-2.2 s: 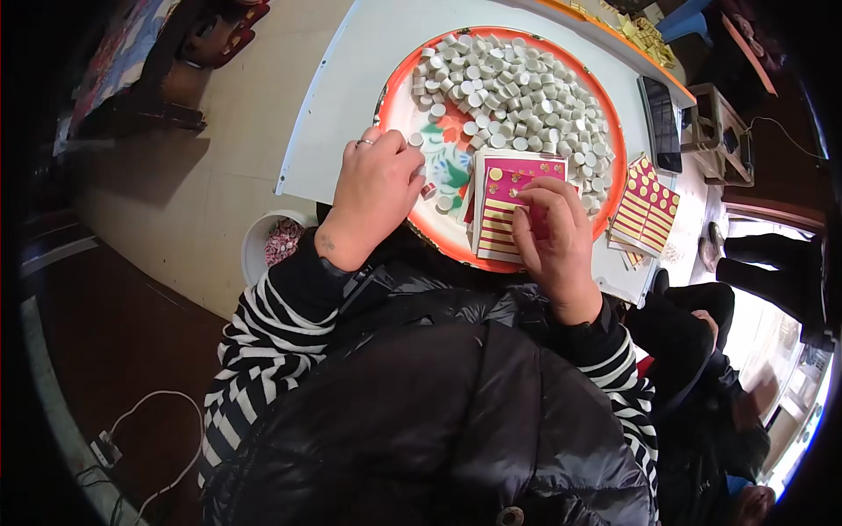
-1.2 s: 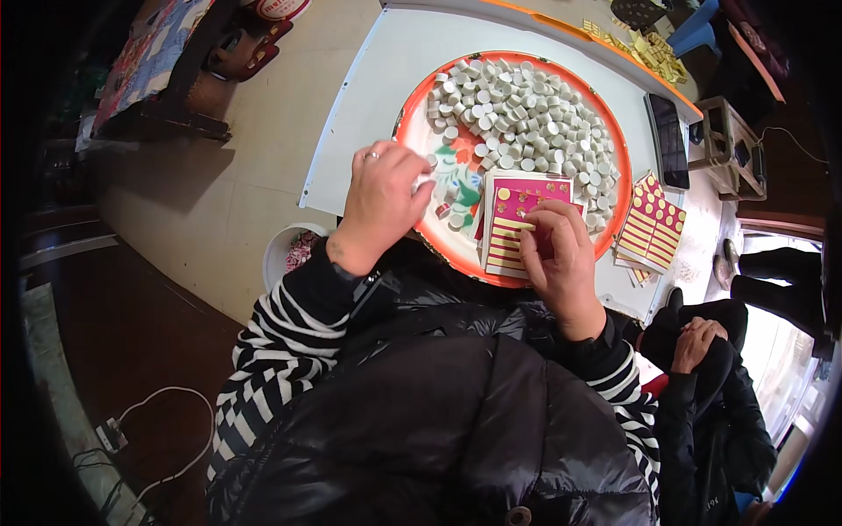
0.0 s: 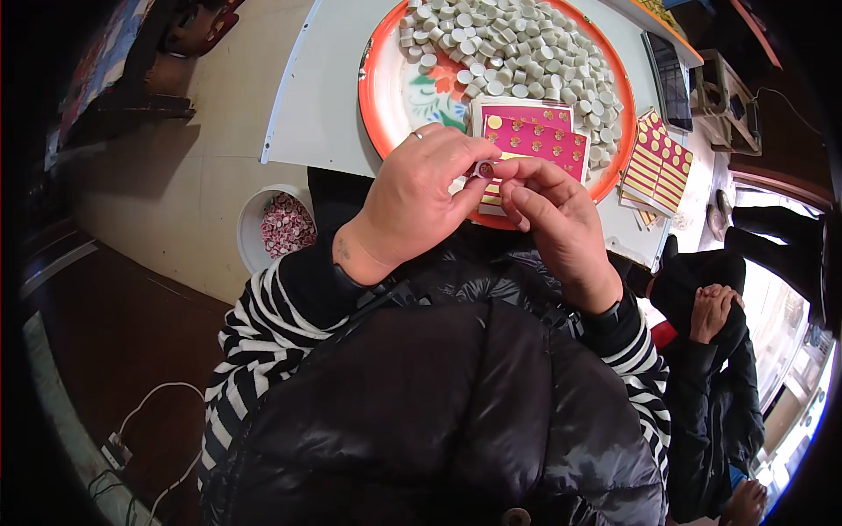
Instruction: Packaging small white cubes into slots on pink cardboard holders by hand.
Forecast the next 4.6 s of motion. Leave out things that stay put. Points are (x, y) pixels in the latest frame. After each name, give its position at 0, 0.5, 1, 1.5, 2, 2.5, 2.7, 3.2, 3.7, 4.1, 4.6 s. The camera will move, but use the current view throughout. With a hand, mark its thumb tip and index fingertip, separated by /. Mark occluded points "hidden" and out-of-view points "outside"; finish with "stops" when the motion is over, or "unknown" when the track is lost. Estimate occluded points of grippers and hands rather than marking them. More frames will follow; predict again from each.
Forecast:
pink and gold sticker sheet: (531, 155) (531, 155) (531, 155) (531, 155) (531, 155) (519, 167) (529, 165) (529, 165) (529, 165) (518, 170) (521, 172)
small white cap with pink band: hidden hidden hidden hidden hidden hidden (453, 136) (476, 150) hidden hidden hidden
left hand: (481, 178)/(495, 152) (470, 173)/(476, 150) (475, 178)/(484, 153) (463, 158)/(471, 116) (425, 143)/(411, 134) (452, 134)/(453, 141) (464, 144)/(475, 130) (478, 164)/(490, 138) (460, 150)/(468, 98) (258, 197)/(262, 189) (345, 141)/(338, 127)
right hand: (511, 188)/(492, 168) (522, 201)/(508, 169) (512, 188)/(490, 168) (498, 188)/(499, 158) (537, 157)/(545, 129) (526, 154)/(524, 122) (524, 159)/(530, 137) (510, 170)/(488, 148) (499, 177)/(498, 149) (532, 157)/(541, 117) (543, 159)/(555, 117)

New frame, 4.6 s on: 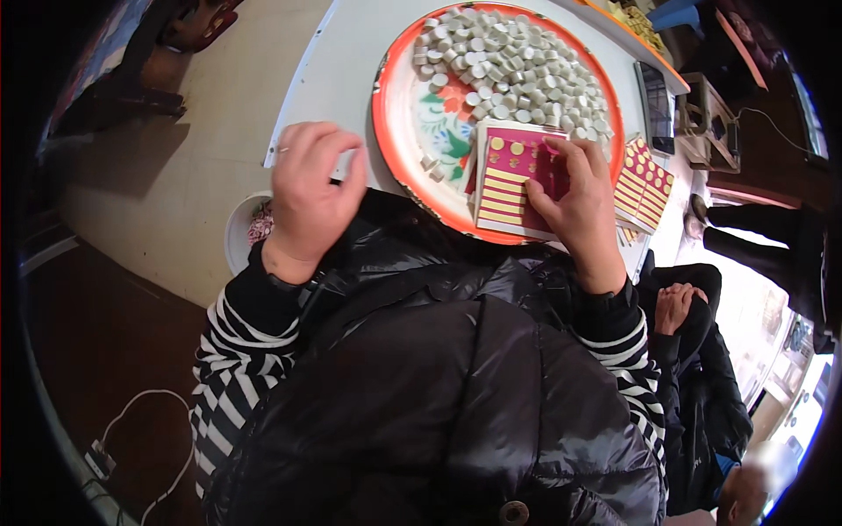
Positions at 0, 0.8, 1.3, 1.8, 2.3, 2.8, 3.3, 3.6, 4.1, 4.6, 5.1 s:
pink and gold sticker sheet: (525, 193) (529, 192) (530, 189) (528, 188) (528, 189) (550, 171) (536, 214) (532, 225) (553, 198) (548, 264) (558, 257)
left hand: (358, 153)/(353, 138) (514, 148)/(505, 140) (517, 145)/(516, 138) (430, 170)/(430, 143) (488, 157)/(475, 138) (490, 157)/(479, 152) (509, 141)/(516, 150) (484, 147)/(472, 159) (440, 119)/(424, 134) (510, 186)/(518, 175) (528, 205)/(549, 183)
right hand: (539, 181)/(553, 143) (560, 170)/(570, 156) (526, 170)/(536, 149) (531, 169)/(539, 143) (530, 168)/(538, 143) (559, 196)/(586, 167) (556, 189)/(550, 187) (532, 187)/(533, 180) (551, 175)/(551, 177) (512, 194)/(511, 193) (545, 201)/(543, 203)

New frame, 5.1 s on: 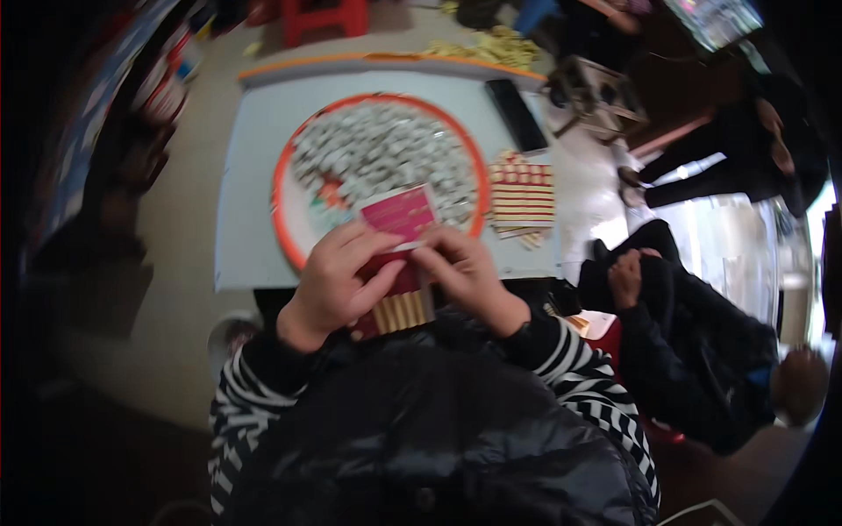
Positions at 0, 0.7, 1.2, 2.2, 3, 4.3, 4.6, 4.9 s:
pink and gold sticker sheet: (393, 292) (380, 293) (380, 299) (375, 302) (397, 259) (389, 254) stops
left hand: (391, 263)/(395, 239) (387, 260)/(389, 241) (385, 276)/(393, 252) (387, 268)/(392, 256) (364, 234)/(365, 234) (343, 219)/(338, 217) (321, 253)/(316, 241) (331, 247)/(329, 239)
right hand: (413, 252)/(414, 254) (412, 255)/(409, 234) (411, 265)/(412, 239) (406, 254)/(410, 247) (430, 222)/(432, 217) (405, 261)/(409, 238) (409, 271)/(420, 232) (412, 260)/(415, 221)

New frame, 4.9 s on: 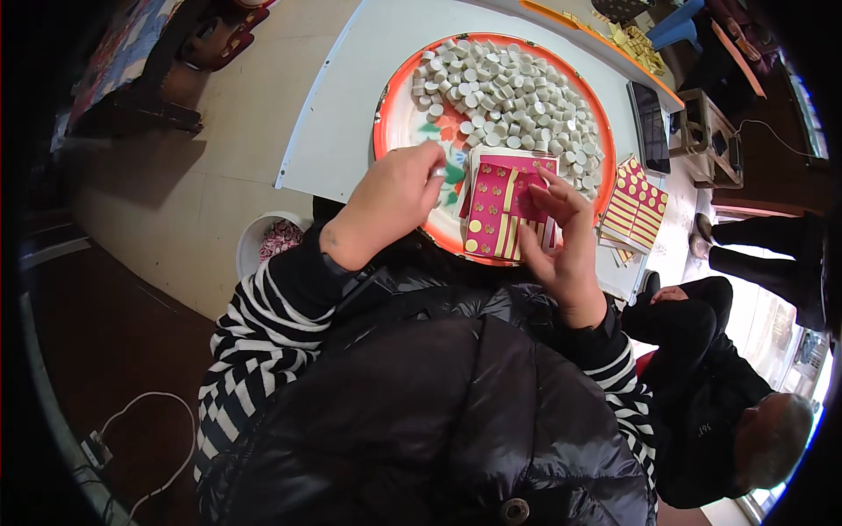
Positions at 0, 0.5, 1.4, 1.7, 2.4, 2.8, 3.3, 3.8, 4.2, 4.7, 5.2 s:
small white cap: (439, 171) (492, 185) (485, 193) (495, 198) (505, 214) (497, 202) hidden hidden hidden hidden hidden
pink sticker strip: hidden hidden (506, 195) (496, 200) (505, 216) hidden hidden hidden hidden hidden hidden
left hand: (439, 178)/(440, 169) (494, 200)/(499, 179) (485, 200)/(498, 181) (493, 213)/(503, 192) (505, 230)/(517, 198) (498, 192)/(498, 194) (431, 184)/(430, 177) (458, 200)/(456, 187) (492, 192)/(498, 176) (497, 176)/(505, 162) (502, 176)/(507, 162)
right hand: (523, 229)/(547, 193) (519, 200)/(551, 203) (515, 200)/(543, 206) (507, 203)/(521, 201) (513, 215)/(524, 212) (493, 214)/(511, 204) (528, 195)/(539, 185) (522, 198)/(523, 167) (523, 207)/(524, 182) (523, 184)/(525, 170) (548, 187)/(558, 183)

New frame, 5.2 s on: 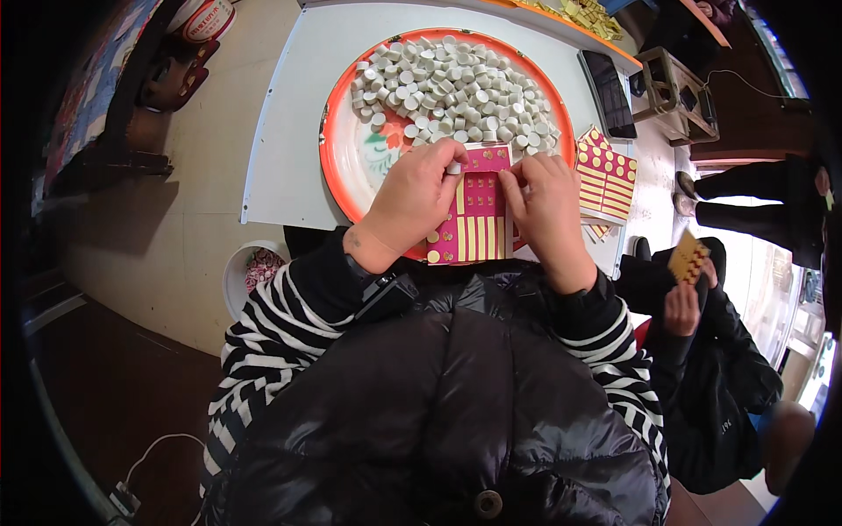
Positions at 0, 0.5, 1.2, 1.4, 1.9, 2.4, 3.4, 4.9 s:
small white cap: (454, 168) (456, 178) (458, 192) (465, 201) (467, 202) (463, 208) (464, 193) (395, 211)
pink sticker strip: hidden hidden (500, 198) (475, 208) (470, 210) (464, 212) (463, 199) hidden
left hand: (456, 172)/(458, 158) (449, 193)/(453, 175) (454, 204)/(453, 187) (458, 210)/(461, 190) (457, 215)/(462, 193) (453, 218)/(464, 193) (460, 209)/(461, 177) (393, 89)/(419, 61)
right hand: (507, 174)/(516, 168) (481, 187)/(474, 163) (493, 206)/(519, 203) (481, 207)/(517, 205) (467, 212)/(509, 210) (475, 202)/(490, 203) (468, 206)/(484, 203) (488, 193)/(492, 164)

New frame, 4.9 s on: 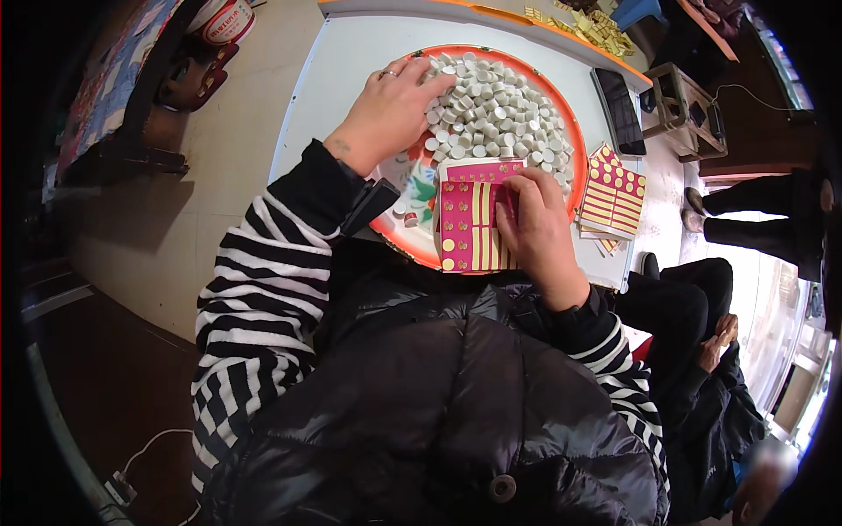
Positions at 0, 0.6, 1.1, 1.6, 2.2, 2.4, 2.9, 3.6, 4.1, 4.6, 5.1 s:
small white cap: hidden hidden hidden hidden hidden hidden (479, 201) (484, 218) (492, 227) (480, 217) (485, 209)
left hand: (415, 102)/(441, 76) (404, 162)/(419, 136) (477, 198)/(479, 181) (419, 164)/(416, 152) (405, 158)/(405, 147) (437, 173)/(434, 164) (475, 209)/(482, 197) (474, 224)/(486, 203) (478, 235)/(490, 214) (467, 218)/(481, 203) (483, 227)/(483, 196)
right hand: (503, 206)/(509, 179) (508, 206)/(507, 176) (510, 207)/(513, 180) (502, 210)/(498, 183) (501, 207)/(499, 181) (501, 208)/(499, 183) (516, 244)/(533, 232) (493, 220)/(534, 218) (497, 217)/(512, 215) (491, 229)/(509, 223) (492, 218)/(506, 215)

